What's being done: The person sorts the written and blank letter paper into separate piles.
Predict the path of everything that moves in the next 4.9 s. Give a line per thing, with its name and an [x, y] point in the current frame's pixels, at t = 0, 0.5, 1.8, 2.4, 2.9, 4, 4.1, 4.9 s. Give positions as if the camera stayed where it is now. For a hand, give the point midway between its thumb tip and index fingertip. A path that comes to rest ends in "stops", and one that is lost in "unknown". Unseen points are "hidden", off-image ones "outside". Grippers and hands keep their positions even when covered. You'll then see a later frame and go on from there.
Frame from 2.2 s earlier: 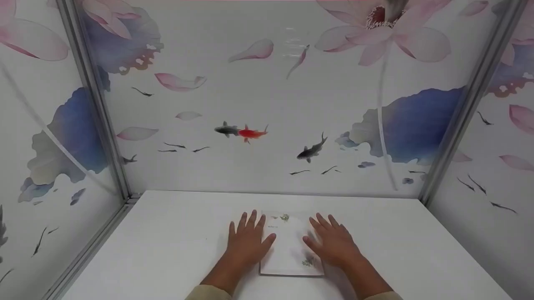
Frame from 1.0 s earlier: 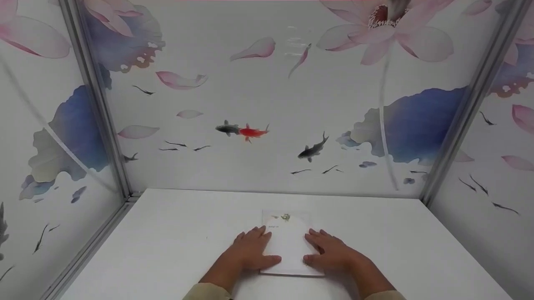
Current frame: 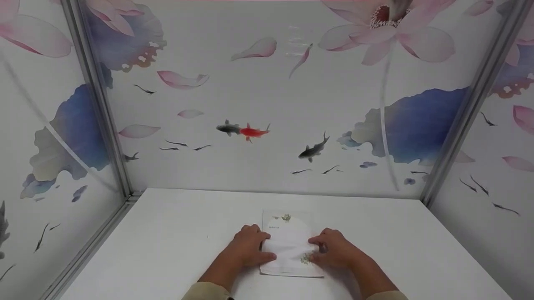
written floral letter sheet: [291, 242] [291, 242] [281, 229] [242, 229] [221, 234] [214, 240] stops
left hand: [277, 246] [274, 239] [258, 225] [219, 225] [200, 229] [224, 218] [234, 217] [274, 220]
right hand: [312, 250] [313, 242] [312, 228] [274, 226] [255, 232] [276, 224] [285, 224] [320, 224]

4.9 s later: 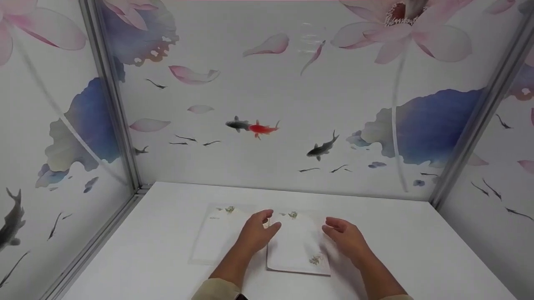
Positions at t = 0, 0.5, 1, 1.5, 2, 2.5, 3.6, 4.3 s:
blank floral letter sheet: [298, 241] [298, 241] [298, 241] [298, 242] [299, 242] [299, 241] [299, 229] [323, 228]
left hand: [281, 217] [285, 231] [286, 246] [286, 246] [285, 243] [285, 243] [276, 228] [300, 228]
right hand: [327, 223] [318, 237] [318, 251] [318, 250] [318, 247] [319, 248] [329, 234] [354, 232]

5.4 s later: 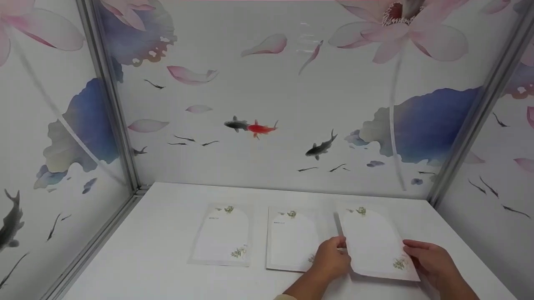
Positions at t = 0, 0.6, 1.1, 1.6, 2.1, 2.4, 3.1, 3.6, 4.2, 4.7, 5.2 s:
written floral letter sheet: [296, 238] [296, 238] [296, 238] [296, 238] [296, 238] [296, 238] [296, 238] [296, 238] [304, 244] stops
left hand: [350, 248] [350, 252] [350, 251] [346, 241] [291, 221] [272, 217] [286, 237] [287, 249] [286, 246] stops
right hand: [404, 245] [403, 249] [404, 247] [393, 232] [342, 223] [321, 220] [313, 242] [313, 250] [313, 247] stops

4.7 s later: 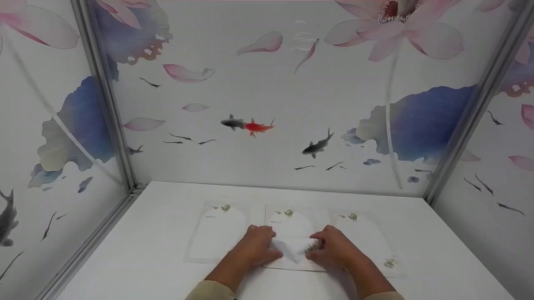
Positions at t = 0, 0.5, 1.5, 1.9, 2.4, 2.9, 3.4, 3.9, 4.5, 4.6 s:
written floral letter sheet: [294, 237] [294, 236] [295, 237] [295, 238] [292, 234] [257, 228] [227, 229] [223, 234] stops
left hand: [283, 244] [284, 241] [271, 231] [271, 233] [267, 227] [235, 221] [206, 223] [200, 227] [215, 220] [225, 217]
right hand: [311, 246] [312, 244] [325, 237] [325, 240] [321, 235] [289, 227] [260, 229] [254, 237] [260, 228] [266, 226]

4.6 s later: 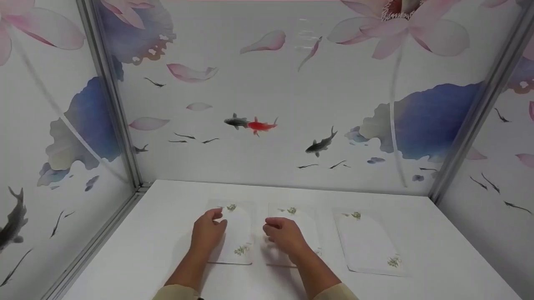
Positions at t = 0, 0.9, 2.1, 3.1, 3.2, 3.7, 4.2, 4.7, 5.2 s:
blank floral letter sheet: [306, 232] [306, 232] [306, 232] [298, 236] [297, 236] [294, 233] [294, 236] [296, 234] [328, 236]
left hand: [228, 215] [284, 215] [292, 245] [286, 239] [286, 238] [278, 226] [274, 230] [276, 224] [302, 227]
right hand: [269, 224] [322, 220] [312, 247] [314, 245] [314, 245] [322, 230] [327, 239] [328, 234] [359, 232]

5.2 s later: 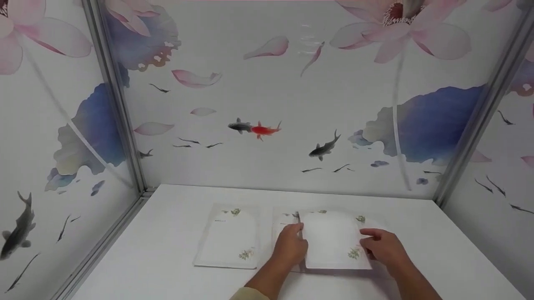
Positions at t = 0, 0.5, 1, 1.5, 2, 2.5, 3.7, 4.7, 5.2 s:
blank floral letter sheet: [335, 239] [366, 245] [377, 247] stops
written floral letter sheet: [285, 219] [285, 219] [285, 219] [285, 219] [285, 219] [285, 219] [285, 219] [316, 242] [312, 240]
left hand: [307, 231] [339, 241] [353, 251] [359, 255] [348, 245] [303, 225] [289, 252] [288, 249] [288, 241]
right hand: [364, 236] [397, 246] [408, 252] [411, 253] [392, 239] [349, 229] [325, 257] [324, 254] [326, 243]

